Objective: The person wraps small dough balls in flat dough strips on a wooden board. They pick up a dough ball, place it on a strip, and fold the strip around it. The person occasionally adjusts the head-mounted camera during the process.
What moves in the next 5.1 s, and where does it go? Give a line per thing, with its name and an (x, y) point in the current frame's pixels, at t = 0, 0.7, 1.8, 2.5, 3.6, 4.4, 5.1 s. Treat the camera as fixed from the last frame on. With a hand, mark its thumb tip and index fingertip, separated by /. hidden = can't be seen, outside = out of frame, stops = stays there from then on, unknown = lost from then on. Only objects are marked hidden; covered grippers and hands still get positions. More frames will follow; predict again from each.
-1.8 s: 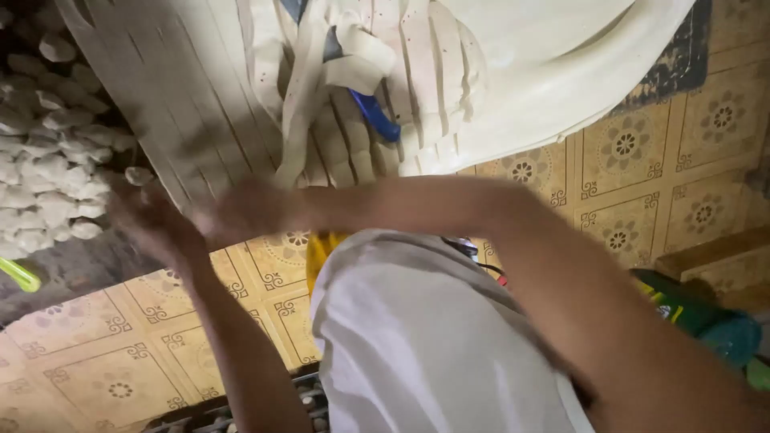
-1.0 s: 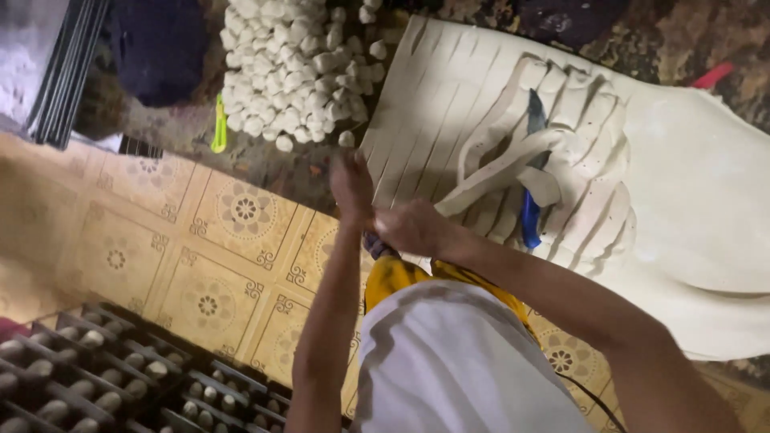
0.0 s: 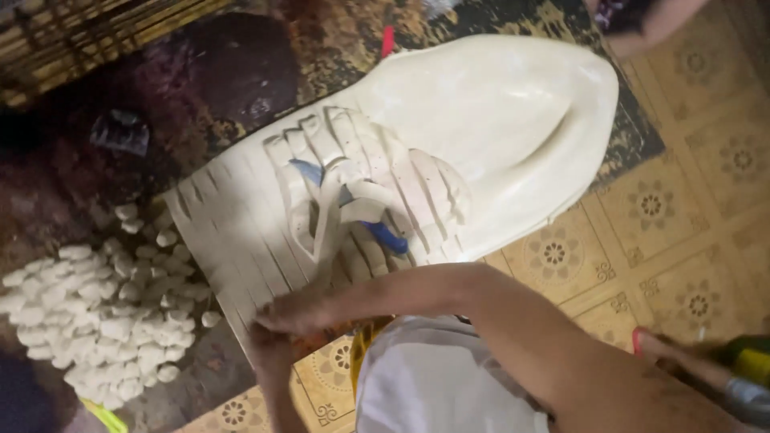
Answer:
long dough strip: (327, 223) (332, 214) (331, 225) (330, 216) (311, 249) (314, 241) (311, 250)
left hand: (278, 316)/(264, 314) (268, 320)/(243, 308) (273, 318)/(288, 332) (289, 309)/(302, 320) (204, 325)/(172, 336) (218, 320)/(168, 332) (212, 324)/(159, 339)
right hand: (290, 326)/(267, 324) (293, 305)/(255, 291) (290, 338)/(288, 324) (306, 318)/(308, 318) (266, 391)/(270, 366) (264, 348)/(267, 337) (254, 355)/(271, 344)

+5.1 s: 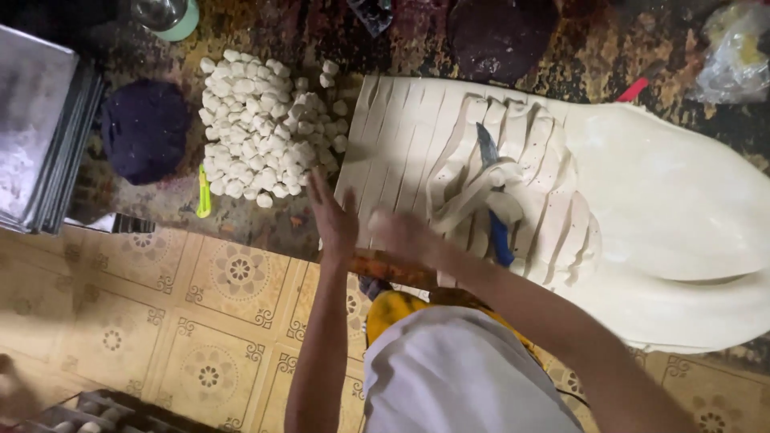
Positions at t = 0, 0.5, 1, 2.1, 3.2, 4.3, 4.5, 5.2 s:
left hand: (351, 187)/(314, 166) (375, 212)/(370, 222) (399, 255)/(391, 244) (372, 197)/(374, 194) (544, 363)/(539, 369) (548, 360)/(548, 365) stops
right hand: (368, 233)/(380, 236) (395, 240)/(393, 242) (418, 237)/(413, 226) (389, 271)/(393, 267) (561, 401)/(573, 420) (564, 399)/(565, 421) (561, 401)/(563, 422) (558, 401)/(562, 422)

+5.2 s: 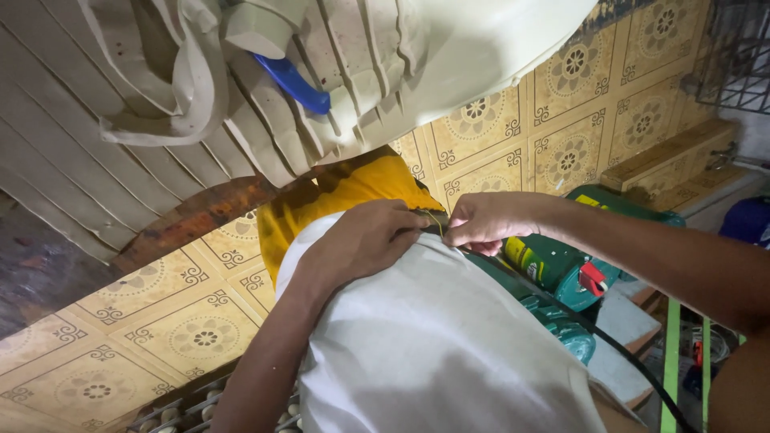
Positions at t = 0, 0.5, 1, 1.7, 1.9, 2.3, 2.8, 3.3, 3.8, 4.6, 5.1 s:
left hand: (421, 235)/(426, 227) (418, 235)/(425, 228) (416, 229)/(423, 224) (265, 195)/(272, 173) (224, 185)/(220, 163) (254, 171)/(246, 143) (422, 217)/(426, 225) (429, 233)/(428, 232) (430, 229)/(428, 233) (436, 230)/(427, 232) (436, 228)/(434, 230)
right hand: (452, 241)/(463, 256) (450, 244)/(467, 257) (444, 235)/(452, 251) (252, 66)/(272, 74) (261, 64)/(280, 73) (306, 76)/(328, 87) (459, 231)/(463, 246) (450, 248)/(457, 255) (455, 233)/(457, 249) (451, 242)/(462, 257) (458, 247)/(458, 259)

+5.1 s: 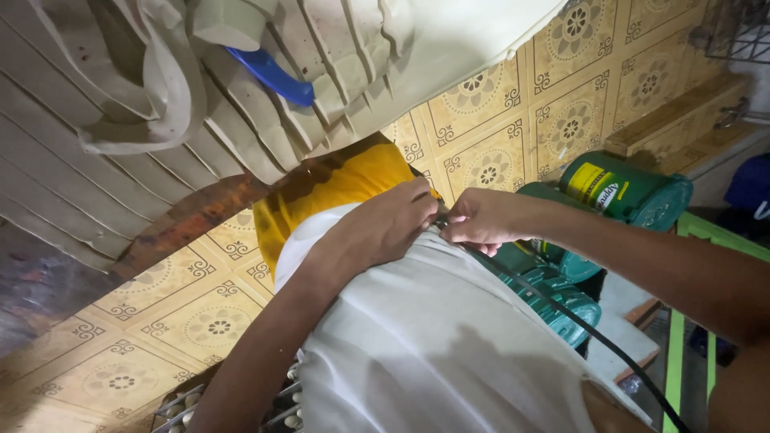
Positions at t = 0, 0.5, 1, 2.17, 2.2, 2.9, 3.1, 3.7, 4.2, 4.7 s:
left hand: (428, 219)/(427, 221) (425, 215)/(422, 217) (424, 215)/(421, 215) (443, 226)/(441, 230) (442, 225)/(440, 230) (455, 230)/(447, 230) (458, 225)/(450, 226) (468, 228)/(462, 226) (470, 235)/(463, 232) (469, 235)/(468, 232)
right hand: (453, 236)/(453, 247) (444, 229)/(446, 240) (437, 225)/(446, 238) (430, 171)/(426, 184) (428, 169)/(422, 182) (428, 174)/(412, 179) (429, 175)/(413, 180) (422, 167)/(414, 175) stops

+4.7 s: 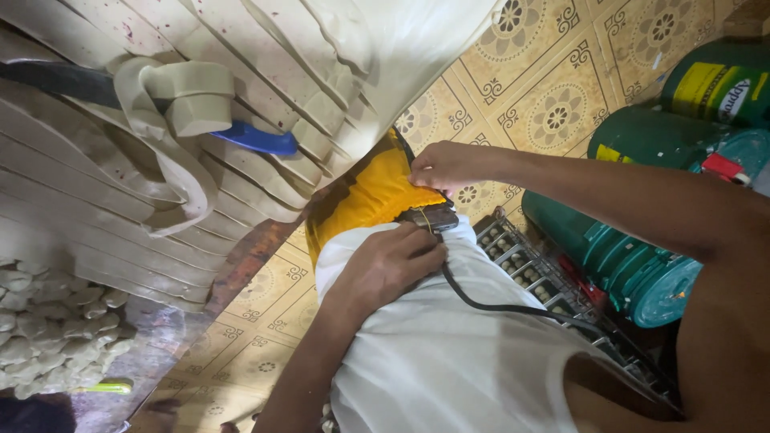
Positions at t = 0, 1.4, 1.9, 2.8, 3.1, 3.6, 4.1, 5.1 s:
long dough strip: (166, 147) (166, 147) (166, 147) (166, 147) (166, 147) (171, 170) (181, 154) (171, 185)
left hand: (444, 261)/(445, 257) (435, 256)/(434, 253) (429, 248)/(425, 245) (458, 214)/(455, 209) (457, 196)/(459, 168) (145, 234)/(124, 225) (176, 260)/(167, 252) (166, 325)/(172, 312)
right hand: (417, 179)/(414, 182) (407, 180)/(406, 182) (408, 178)/(406, 181) (428, 158)/(423, 155) (431, 135)/(435, 143) (199, 145)/(216, 142) (170, 132)/(168, 130) (183, 346)/(189, 331)

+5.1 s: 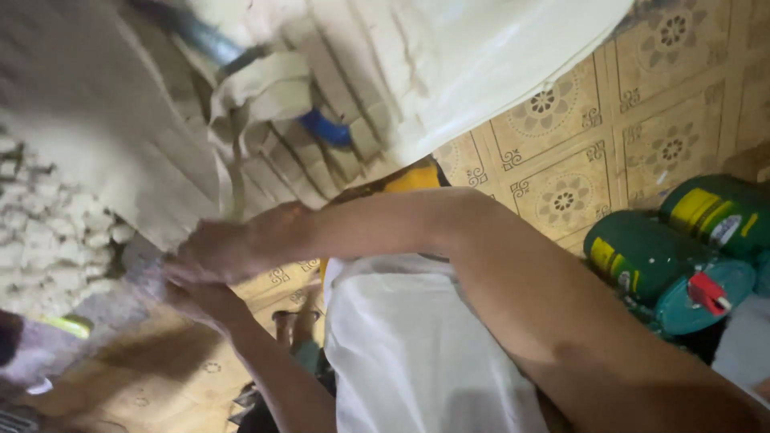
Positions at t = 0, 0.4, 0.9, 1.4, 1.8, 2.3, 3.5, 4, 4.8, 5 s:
long dough strip: (226, 138) (219, 144) (211, 139) (214, 128) (220, 127) (205, 122) (221, 152) (234, 131) (240, 137) (236, 148)
left hand: (173, 264)/(180, 255) (126, 237)/(146, 238) (178, 235)/(209, 236) (140, 242)/(91, 253) (166, 222)/(194, 237) (195, 219)/(188, 226) (104, 239)/(69, 258) (174, 226)/(203, 243) (175, 222)/(203, 240) (139, 225)/(165, 235)
right hand: (187, 285)/(193, 276) (211, 288)/(234, 282) (200, 252)/(223, 247) (181, 213)/(127, 206) (206, 232)/(214, 229) (199, 238)/(191, 228) (215, 285)/(170, 284) (204, 241)/(213, 230) (220, 246)/(212, 228) (213, 280)/(220, 264)

